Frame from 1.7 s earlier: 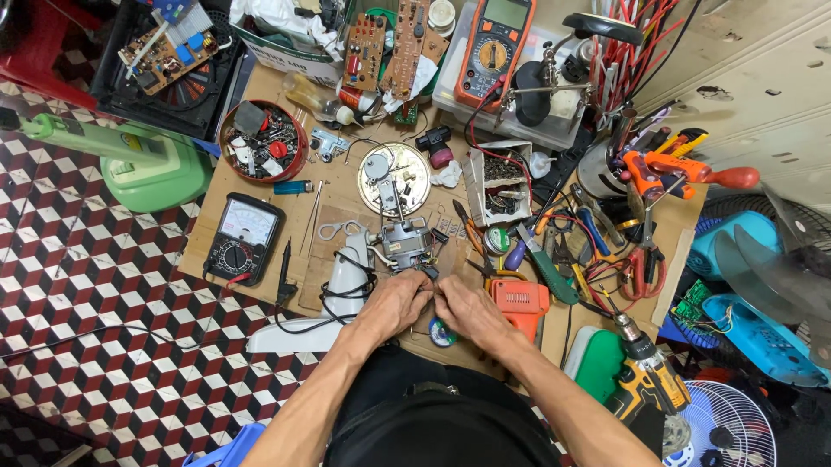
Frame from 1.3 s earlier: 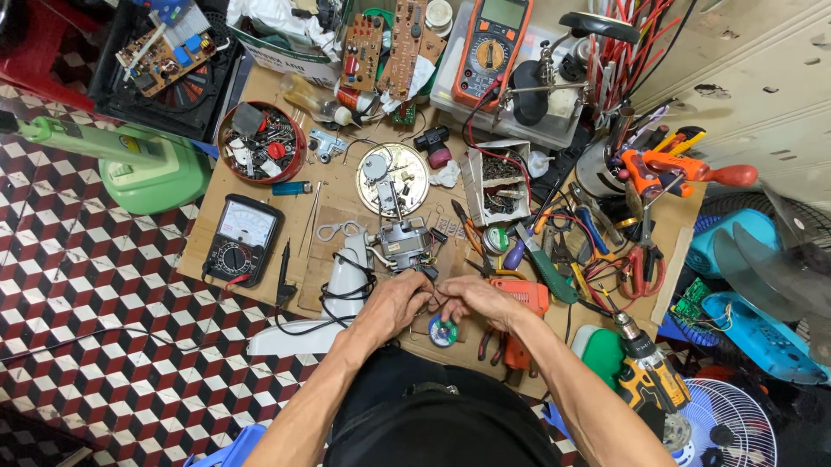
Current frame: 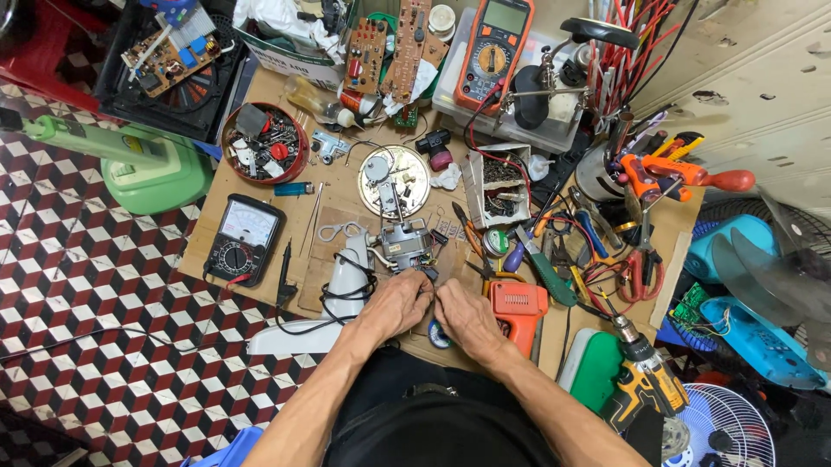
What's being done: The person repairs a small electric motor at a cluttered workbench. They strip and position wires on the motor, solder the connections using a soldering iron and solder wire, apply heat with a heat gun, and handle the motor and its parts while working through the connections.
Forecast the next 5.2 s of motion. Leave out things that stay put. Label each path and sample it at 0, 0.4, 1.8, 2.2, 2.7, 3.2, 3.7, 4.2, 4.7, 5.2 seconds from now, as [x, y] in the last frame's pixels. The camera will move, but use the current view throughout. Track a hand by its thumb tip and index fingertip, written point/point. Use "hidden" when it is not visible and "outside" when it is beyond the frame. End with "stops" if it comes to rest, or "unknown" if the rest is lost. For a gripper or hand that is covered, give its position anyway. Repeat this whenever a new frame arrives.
orange soldering gun: [519, 306] [519, 306] [519, 306] [519, 306] [522, 306] [531, 367] [564, 215] [550, 184] stops
left hand: [428, 293]/[425, 289] [428, 294]/[425, 288] [435, 300]/[436, 291] [439, 297]/[437, 290] [437, 299]/[437, 291] [425, 292]/[424, 286] [426, 310]/[414, 274] [412, 323]/[416, 312] [426, 318]/[421, 307] [432, 322]/[431, 312]
right hand: [438, 302]/[442, 297] [437, 305]/[437, 292] [442, 300]/[448, 296] [470, 305]/[473, 285] [507, 338]/[550, 318] [519, 409]/[534, 381] [532, 233]/[534, 242] [522, 207]/[528, 226] [516, 210]/[522, 226] [516, 205]/[519, 220]

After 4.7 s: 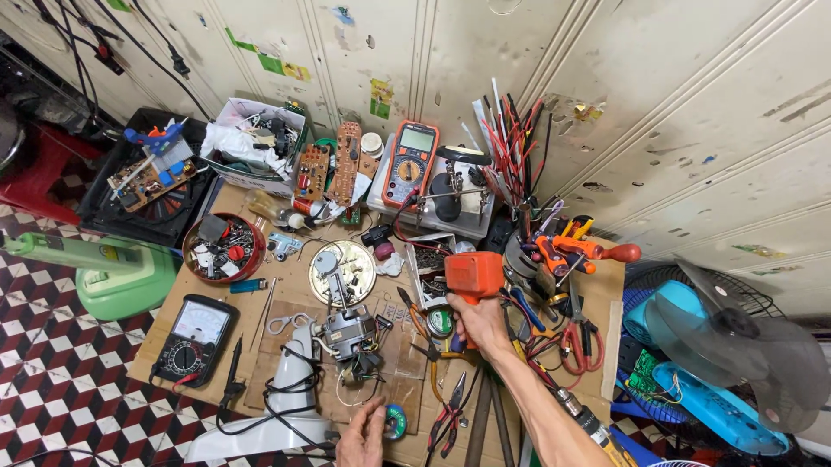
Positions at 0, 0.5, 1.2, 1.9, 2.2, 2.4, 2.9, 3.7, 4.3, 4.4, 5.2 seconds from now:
orange soldering gun: [474, 278] [472, 273] [471, 272] [470, 270] [470, 270] [471, 271] [470, 277] [461, 411] [451, 407] stops
left hand: [379, 412]/[377, 401] [386, 417]/[387, 407] [391, 413]/[391, 405] [393, 412]/[396, 404] [392, 412]/[395, 402] [388, 413]/[389, 403] [328, 441]/[332, 428] [369, 419]/[370, 411] [371, 402]/[374, 406] stops
right hand: [448, 296]/[456, 311] [447, 292]/[453, 305] [446, 291]/[450, 300] [444, 289]/[448, 293] [444, 290]/[448, 296] [445, 290]/[449, 298] [443, 299]/[449, 301] [435, 438]/[437, 437] [424, 435]/[423, 409] [424, 433]/[424, 411] [421, 432]/[421, 416]

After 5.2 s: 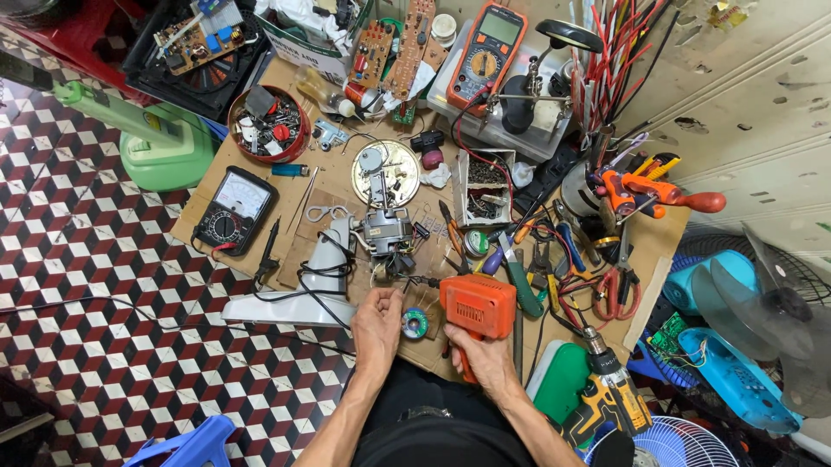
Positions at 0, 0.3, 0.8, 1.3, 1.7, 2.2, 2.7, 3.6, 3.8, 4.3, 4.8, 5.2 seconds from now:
left hand: [399, 293]/[399, 298] [397, 292]/[397, 298] [397, 292]/[397, 297] [397, 291]/[398, 296] [396, 290]/[397, 295] [397, 290]/[397, 296] [396, 290]/[398, 296] [399, 289]/[399, 294] [399, 288]/[399, 294] [399, 288]/[399, 294] [398, 304]/[394, 302] [384, 303]/[384, 305]
right hand: [449, 327]/[450, 314] [447, 327]/[448, 309] [447, 329]/[448, 317] [445, 328]/[446, 316] [446, 328]/[447, 315] [445, 328]/[446, 319] [444, 330]/[445, 325] [445, 330]/[448, 317] [445, 331]/[447, 314] [446, 331]/[449, 320] [446, 329]/[447, 330] [446, 331]/[446, 330]

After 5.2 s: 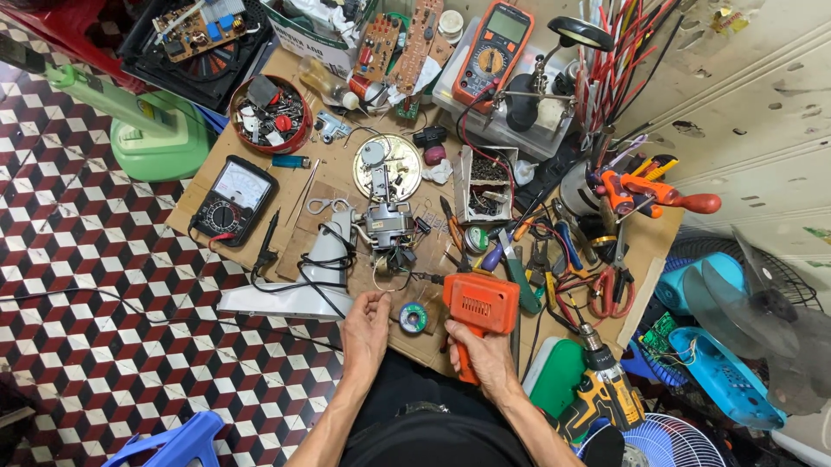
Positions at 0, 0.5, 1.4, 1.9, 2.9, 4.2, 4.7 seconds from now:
orange soldering gun: [482, 305] [522, 264] [528, 191] [525, 188] [476, 314] stops
left hand: [387, 297]/[386, 300] [394, 304]/[394, 305] [394, 279]/[394, 266] [395, 288]/[394, 272] [398, 286]/[394, 279] stops
right hand: [449, 325]/[449, 325] [485, 278]/[485, 279] [496, 203]/[496, 210] [496, 204]/[499, 209] [447, 330]/[450, 338] stops

